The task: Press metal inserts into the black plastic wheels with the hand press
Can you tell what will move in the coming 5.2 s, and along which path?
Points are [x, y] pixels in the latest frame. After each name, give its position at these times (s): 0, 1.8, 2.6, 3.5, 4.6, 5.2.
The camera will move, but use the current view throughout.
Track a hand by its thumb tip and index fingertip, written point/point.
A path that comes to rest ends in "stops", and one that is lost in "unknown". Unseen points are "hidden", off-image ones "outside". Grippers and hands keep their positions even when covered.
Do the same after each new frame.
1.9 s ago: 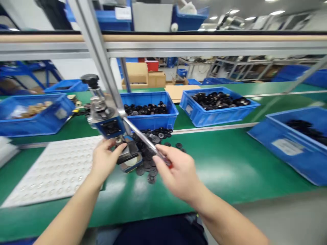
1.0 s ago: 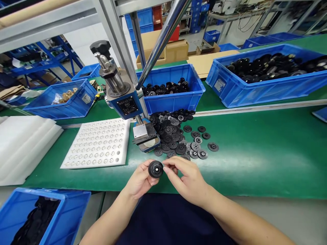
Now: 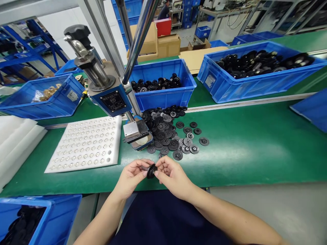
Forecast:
black wheel with metal insert: [151, 171] [199, 136] hidden hidden hidden hidden
left hand: [148, 172]/[148, 167] [145, 164]/[148, 162] [142, 169]/[140, 159] [146, 175]/[147, 169] [175, 196]/[177, 184] [112, 143]/[113, 144]
right hand: [155, 173]/[157, 168] [195, 137]/[200, 133] [163, 126]/[159, 115] [160, 104]/[158, 105] [165, 163]/[163, 170] [194, 152]/[192, 146]

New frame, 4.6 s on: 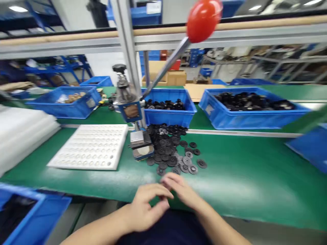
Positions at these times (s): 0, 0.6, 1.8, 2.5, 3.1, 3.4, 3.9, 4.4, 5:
small metal insert: hidden [112, 150] [148, 178] [162, 189] [145, 176] [143, 176] [144, 175] [148, 182] [149, 187]
black plastic disc: hidden [195, 171] [183, 180] [166, 186] [144, 177] [143, 177] [144, 176] [147, 183] [148, 187]
black plastic wheel: hidden hidden hidden hidden hidden [188, 153] [164, 187] [164, 188] [150, 187]
left hand: [167, 209]/[171, 198] [113, 150]/[113, 151] [152, 182]/[150, 177] [165, 194]/[164, 191] [149, 182]/[145, 179] [149, 181]/[146, 178] [148, 180]/[147, 177] [151, 187]/[150, 184] [150, 189]/[152, 184]
right hand: [161, 175]/[158, 184] [191, 173]/[190, 167] [181, 178]/[181, 175] [169, 189]/[163, 179] [177, 164]/[178, 157] [186, 152]/[187, 150] [163, 192]/[159, 183] [161, 192]/[161, 182] [147, 192]/[149, 181]

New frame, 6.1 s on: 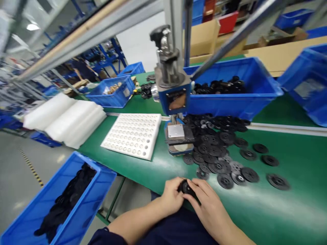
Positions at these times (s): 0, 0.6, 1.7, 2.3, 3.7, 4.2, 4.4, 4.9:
press lever with red knob: [238, 37] [238, 37] [238, 37] hidden hidden hidden hidden [229, 135]
black plastic disc: [184, 187] [181, 178] [171, 126] [174, 124] [178, 123] stops
black plastic wheel: [186, 187] [182, 176] [171, 128] [175, 126] [179, 124] stops
left hand: [185, 188]/[189, 186] [185, 187]/[179, 178] [178, 126]/[174, 121] [178, 125]/[177, 122] [184, 124]/[181, 122] stops
right hand: [185, 190]/[180, 179] [194, 192]/[194, 174] [277, 153]/[257, 147] unknown

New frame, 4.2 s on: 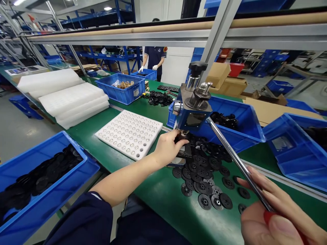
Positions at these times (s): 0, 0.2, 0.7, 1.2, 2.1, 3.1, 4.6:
press lever with red knob: hidden hidden [223, 160] [222, 154] [217, 153] [314, 69] [314, 69]
black plastic disc: [181, 138] [180, 137] [180, 139] [177, 140] [178, 139] [180, 195] [214, 170]
black plastic wheel: [182, 140] [181, 138] [181, 141] [177, 142] [179, 141] [182, 196] [213, 170]
left hand: [186, 140]/[182, 138] [186, 140]/[182, 137] [186, 141]/[181, 137] [183, 139]/[180, 138] [184, 138]/[180, 136] [177, 193]/[178, 191] [176, 194]/[175, 192]

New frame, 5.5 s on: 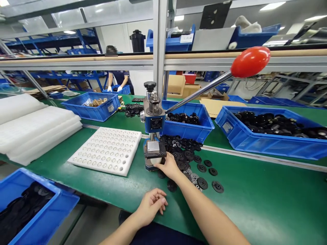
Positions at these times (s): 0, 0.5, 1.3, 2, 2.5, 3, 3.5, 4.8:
small metal insert: hidden hidden [125, 151] [130, 156] [171, 200] [172, 202] hidden [163, 185]
black plastic disc: hidden hidden [219, 188] [201, 184] [181, 193] [172, 201] [170, 198] [163, 187]
left hand: [166, 197]/[165, 197] [168, 199]/[166, 198] [128, 150]/[126, 151] [129, 151]/[128, 154] [173, 204]/[171, 200] [172, 206]/[175, 201] [171, 201]/[170, 201] [166, 191]/[166, 191]
right hand: [155, 166]/[157, 155] [154, 161]/[155, 153] [215, 185]/[218, 183] [204, 185]/[200, 181] [179, 190]/[178, 190] [177, 200]/[171, 193] [167, 215]/[170, 189] [195, 204]/[192, 201]

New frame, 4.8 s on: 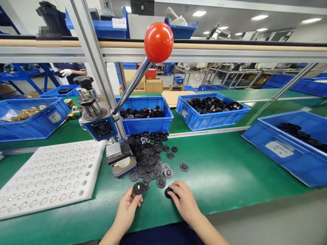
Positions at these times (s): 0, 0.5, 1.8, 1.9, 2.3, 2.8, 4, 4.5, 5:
small metal insert: [138, 187] [141, 190] [142, 201] [142, 202] [142, 203] [141, 202] [92, 160] hidden hidden
black plastic disc: [138, 189] [141, 192] [139, 202] [139, 202] [139, 202] [138, 203] [94, 162] [111, 143] [113, 143]
black plastic wheel: [169, 193] [168, 192] [142, 201] [142, 202] [142, 202] [141, 202] [96, 163] [112, 144] [114, 144]
left hand: [142, 192]/[143, 191] [144, 198]/[144, 198] [142, 206]/[140, 203] [142, 206]/[140, 204] [142, 206]/[139, 207] [142, 205]/[139, 205] [109, 163]/[106, 158] [120, 144]/[118, 138] [119, 144]/[119, 140]
right hand: [170, 191]/[167, 189] [164, 197]/[166, 189] [138, 208]/[141, 196] [137, 208]/[141, 197] [137, 207]/[139, 197] [138, 207]/[139, 197] [157, 193]/[154, 189] [154, 183]/[152, 184] [212, 34]/[151, 30]

